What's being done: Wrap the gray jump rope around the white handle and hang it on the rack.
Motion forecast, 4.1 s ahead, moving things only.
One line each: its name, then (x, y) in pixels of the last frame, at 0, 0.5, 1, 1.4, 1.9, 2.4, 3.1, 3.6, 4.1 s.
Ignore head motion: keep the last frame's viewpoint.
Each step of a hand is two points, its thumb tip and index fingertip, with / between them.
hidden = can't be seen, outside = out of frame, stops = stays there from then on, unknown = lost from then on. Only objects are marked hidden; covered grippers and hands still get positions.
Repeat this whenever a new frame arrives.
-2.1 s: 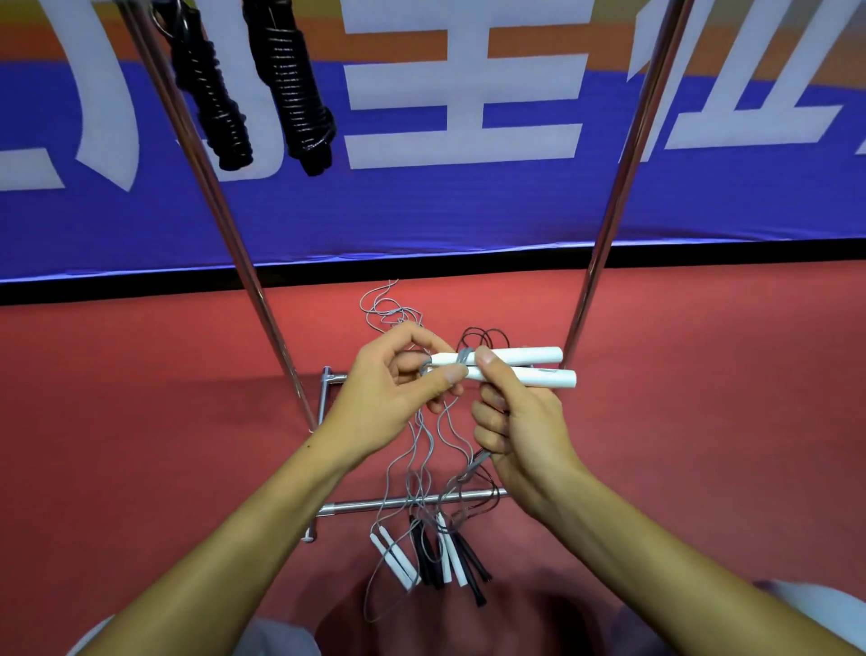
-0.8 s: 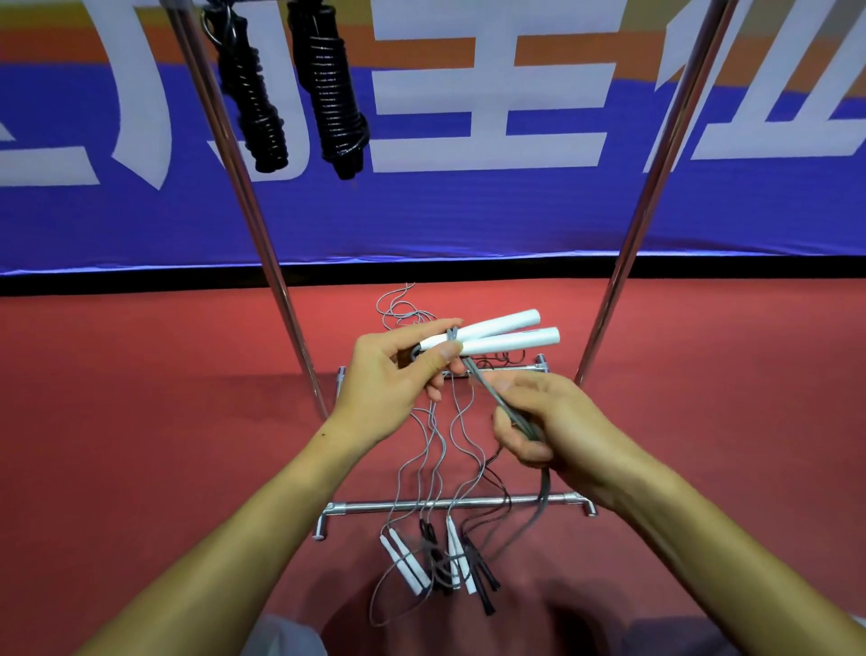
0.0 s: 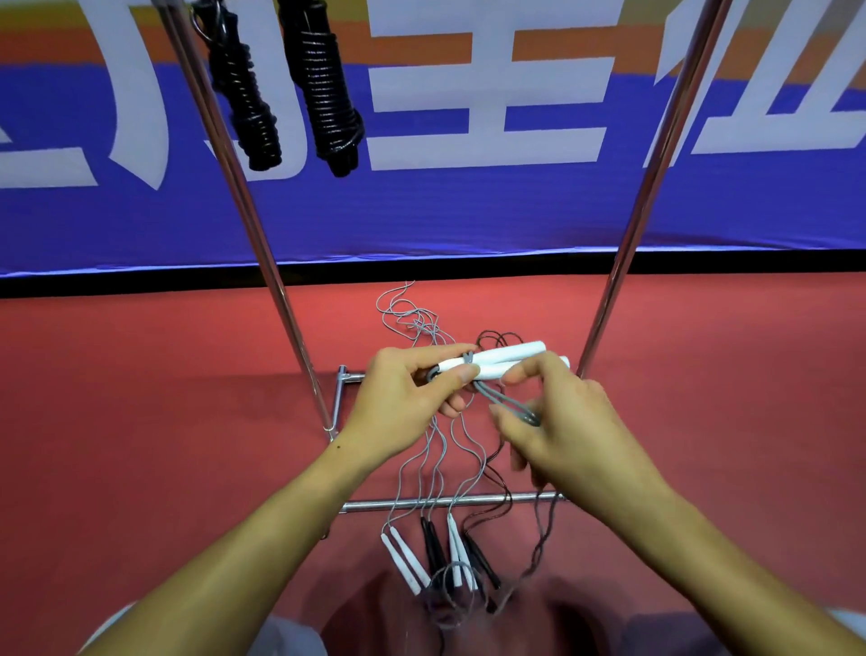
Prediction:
gray jump rope with white handles: (495, 364) (501, 404) (505, 411) (516, 454) (537, 440) (519, 389) (510, 361) (522, 338) (486, 336)
left hand: (464, 369)/(471, 346) (478, 403)/(491, 384) (482, 412)/(492, 387) (480, 438)/(499, 418) (482, 420)/(501, 399) (463, 379)/(449, 370) (478, 369)/(460, 356) (483, 352)/(500, 335) (452, 344)/(468, 329)
right hand: (493, 408)/(509, 394) (505, 398)/(516, 390) (505, 408)/(530, 394) (504, 427)/(514, 423) (521, 408)/(530, 416) (491, 392)/(480, 387) (491, 373)/(482, 393) (500, 347)/(503, 386) (504, 369)/(495, 384)

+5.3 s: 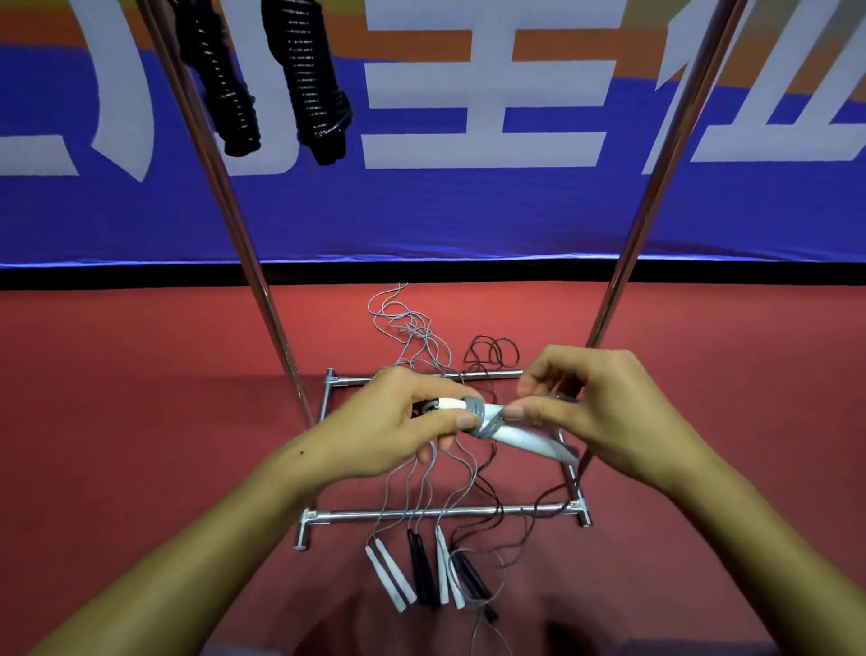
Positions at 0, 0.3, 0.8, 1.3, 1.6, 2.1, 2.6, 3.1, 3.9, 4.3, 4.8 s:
gray jump rope with white handles: (497, 425) (505, 459) (516, 453) (513, 394) (501, 366) (506, 365) (485, 354) (483, 344) (477, 365) (480, 392) (492, 472)
left hand: (467, 412)/(484, 411) (469, 437)/(491, 431) (461, 427)/(498, 405) (457, 381)/(485, 354) (447, 366)/(470, 341) (469, 382)/(488, 341) (453, 359)/(473, 335) (446, 351)/(469, 324) (444, 370)/(462, 341) (452, 393)/(474, 371) (461, 450)/(493, 443)
right hand: (507, 410)/(527, 398) (503, 432)/(515, 425) (499, 420)/(512, 426) (492, 397)/(479, 409) (478, 381)/(490, 432) (496, 373)/(492, 440) (477, 409)/(470, 393) (490, 400)/(470, 418) (508, 394)/(523, 409) (502, 401)/(501, 395) (492, 458)/(509, 442)

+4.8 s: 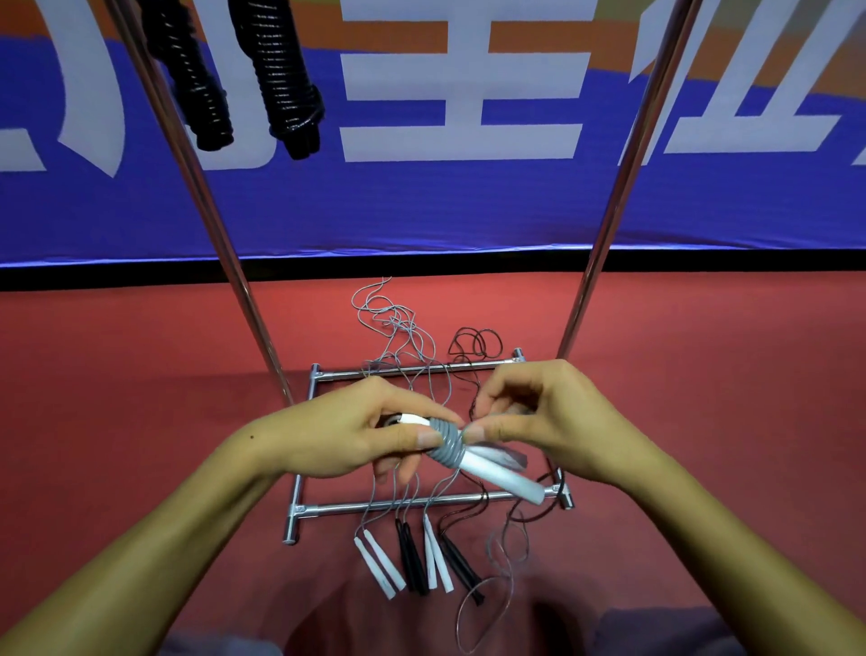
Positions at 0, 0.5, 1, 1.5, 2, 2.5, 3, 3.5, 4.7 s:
gray jump rope with white handles: (468, 453) (494, 458) (485, 402) (480, 359) (476, 361) (456, 334) (458, 318) (449, 338) (463, 423)
left hand: (438, 433)/(469, 426) (440, 431)/(486, 401) (430, 385)/(466, 365) (439, 372)/(456, 340) (434, 371)/(460, 340) (416, 342)/(438, 314) (405, 332)/(431, 299) (416, 351)/(430, 312) (437, 414)/(463, 404)
right hand: (468, 439)/(485, 424) (482, 422)/(511, 457) (468, 368)/(462, 383) (462, 366)/(457, 424) (452, 371)/(480, 426) (473, 382)/(475, 386) (487, 390)/(449, 384) (475, 382)/(479, 397) (473, 435)/(487, 412)

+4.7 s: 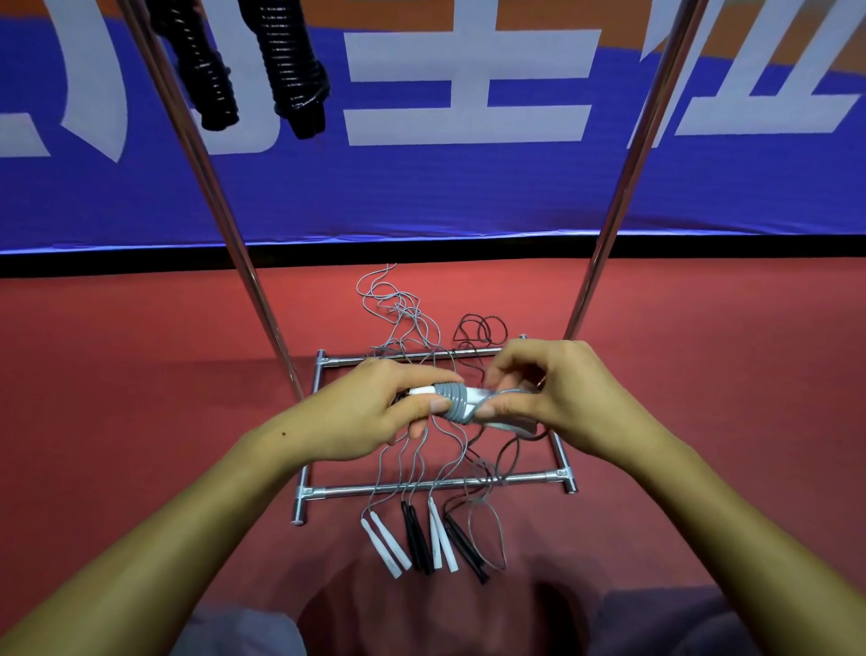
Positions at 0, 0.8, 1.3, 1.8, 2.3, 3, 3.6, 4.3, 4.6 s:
gray jump rope with white handles: (470, 404) (493, 441) (508, 420) (511, 380) (472, 337) (474, 339) (455, 330) (455, 337) (450, 352)
left hand: (443, 396)/(469, 386) (455, 425)/(491, 410) (457, 403)/(495, 365) (454, 366)/(485, 328) (429, 340)/(449, 306) (446, 362)/(466, 317) (431, 345)/(448, 308) (435, 348)/(446, 311) (433, 358)/(447, 325)
right hand: (479, 416)/(493, 394) (498, 433)/(505, 422) unknown

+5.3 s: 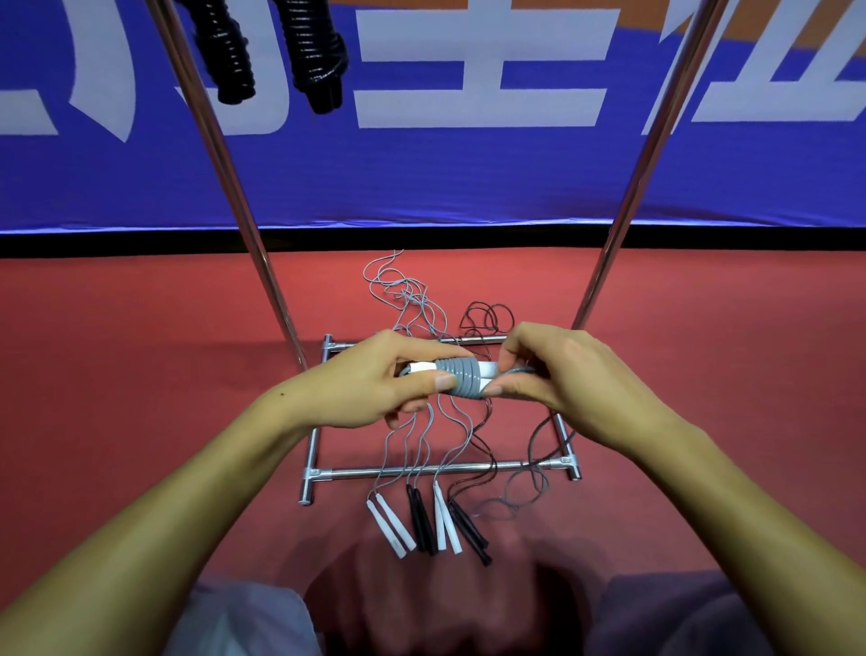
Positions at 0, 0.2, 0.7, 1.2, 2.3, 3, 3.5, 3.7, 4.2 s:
gray jump rope with white handles: (474, 377) (478, 388) (492, 410) (515, 428) (481, 315) (483, 319) (483, 315) (477, 298) (471, 299)
left hand: (447, 377)/(475, 356) (450, 387)/(482, 365) (451, 402)/(492, 387) (458, 411)/(503, 397) (433, 318)/(465, 294) (448, 336)/(468, 287) (456, 337)/(478, 289) (448, 320)/(471, 276) (440, 315)/(466, 275)
right hand: (487, 391)/(509, 370) (489, 394)/(510, 384) (495, 400)/(517, 384) (507, 394)/(518, 386) (493, 349)/(493, 339) (484, 321)/(514, 355) (495, 313)/(512, 351) (487, 321)/(483, 330) (507, 322)/(481, 350)

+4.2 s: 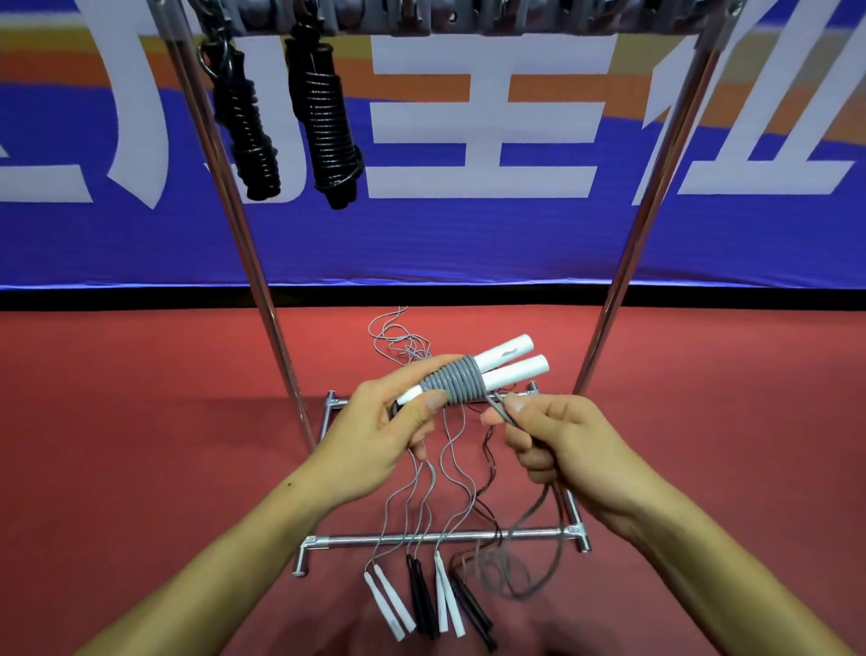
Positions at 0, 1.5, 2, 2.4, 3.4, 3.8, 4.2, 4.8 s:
gray jump rope with white handles: (472, 377) (471, 421) (483, 462) (481, 502) (495, 497) (496, 459) (479, 399) (484, 396)
left hand: (442, 394)/(467, 357) (441, 427)/(467, 402) (456, 462)/(485, 436) (455, 500)/(493, 482) (443, 483)/(489, 461) (451, 452)/(487, 428) (436, 407)/(466, 378) (446, 407)/(466, 374)
right hand: (507, 399)/(482, 427) (499, 441)/(508, 428) (498, 480)/(522, 458) (500, 513)/(519, 485) (510, 455)/(504, 460) (499, 418)/(527, 436) (503, 417)/(481, 398) (501, 391)/(521, 429)

